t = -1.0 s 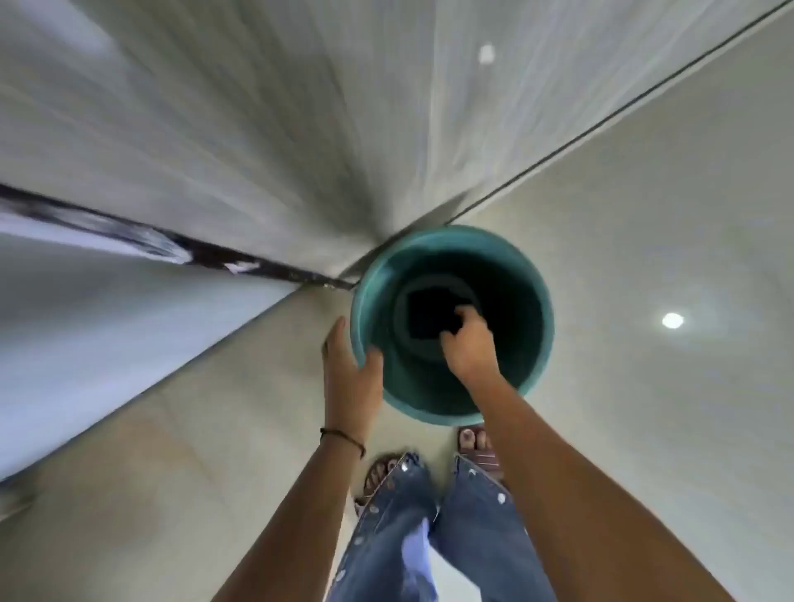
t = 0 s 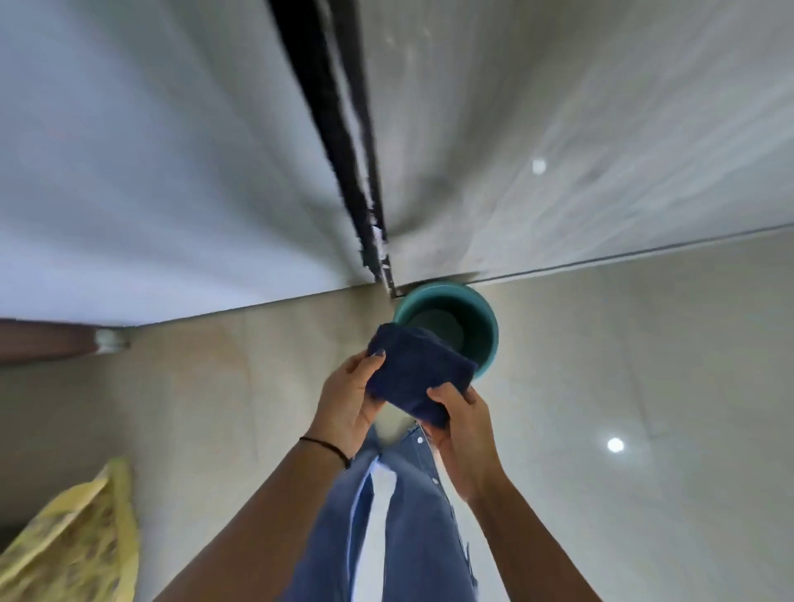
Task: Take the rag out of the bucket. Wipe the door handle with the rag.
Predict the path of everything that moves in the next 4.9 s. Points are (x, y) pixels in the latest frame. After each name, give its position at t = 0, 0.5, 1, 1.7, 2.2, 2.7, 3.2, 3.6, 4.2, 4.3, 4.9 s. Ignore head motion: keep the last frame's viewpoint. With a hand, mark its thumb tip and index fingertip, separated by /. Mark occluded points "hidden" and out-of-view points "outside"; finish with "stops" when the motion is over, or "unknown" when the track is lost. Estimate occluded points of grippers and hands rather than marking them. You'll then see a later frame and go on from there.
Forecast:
dark blue rag: (419, 371) outside hidden hidden hidden outside outside outside outside outside outside
left hand: (385, 357)/(392, 354) outside unknown
right hand: (428, 394)/(421, 377) outside unknown

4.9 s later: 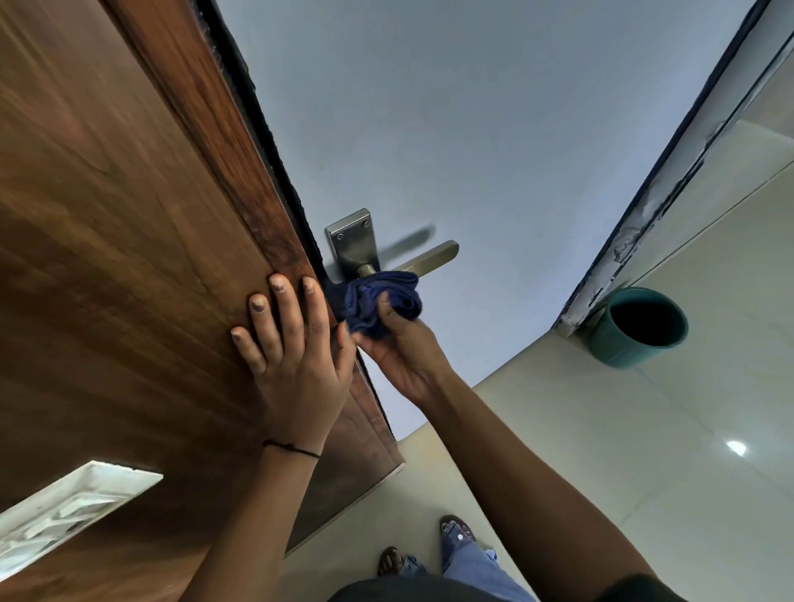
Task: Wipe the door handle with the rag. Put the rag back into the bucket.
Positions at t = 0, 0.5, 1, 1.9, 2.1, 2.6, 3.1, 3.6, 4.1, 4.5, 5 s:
dark blue rag: (376, 300) (395, 293) (491, 222) (421, 259) (437, 252) (453, 260) (374, 307) (460, 332) (778, 330) outside (791, 265)
left hand: (334, 316)/(299, 277) (333, 319)/(296, 277) (335, 318)/(299, 277) (334, 318)/(300, 276) (335, 319)/(300, 278) (334, 319)/(301, 277) (336, 320)/(302, 277) (383, 318)/(355, 261) (768, 315)/(764, 305) outside (779, 257)/(761, 264)
right hand: (376, 300)/(361, 293) (393, 291)/(391, 283) (482, 229)/(490, 210) (414, 255)/(413, 249) (431, 241)/(419, 246) (447, 280)/(448, 265) (369, 316)/(358, 304) (470, 330)/(453, 328) outside/(760, 321) outside outside/(793, 254)

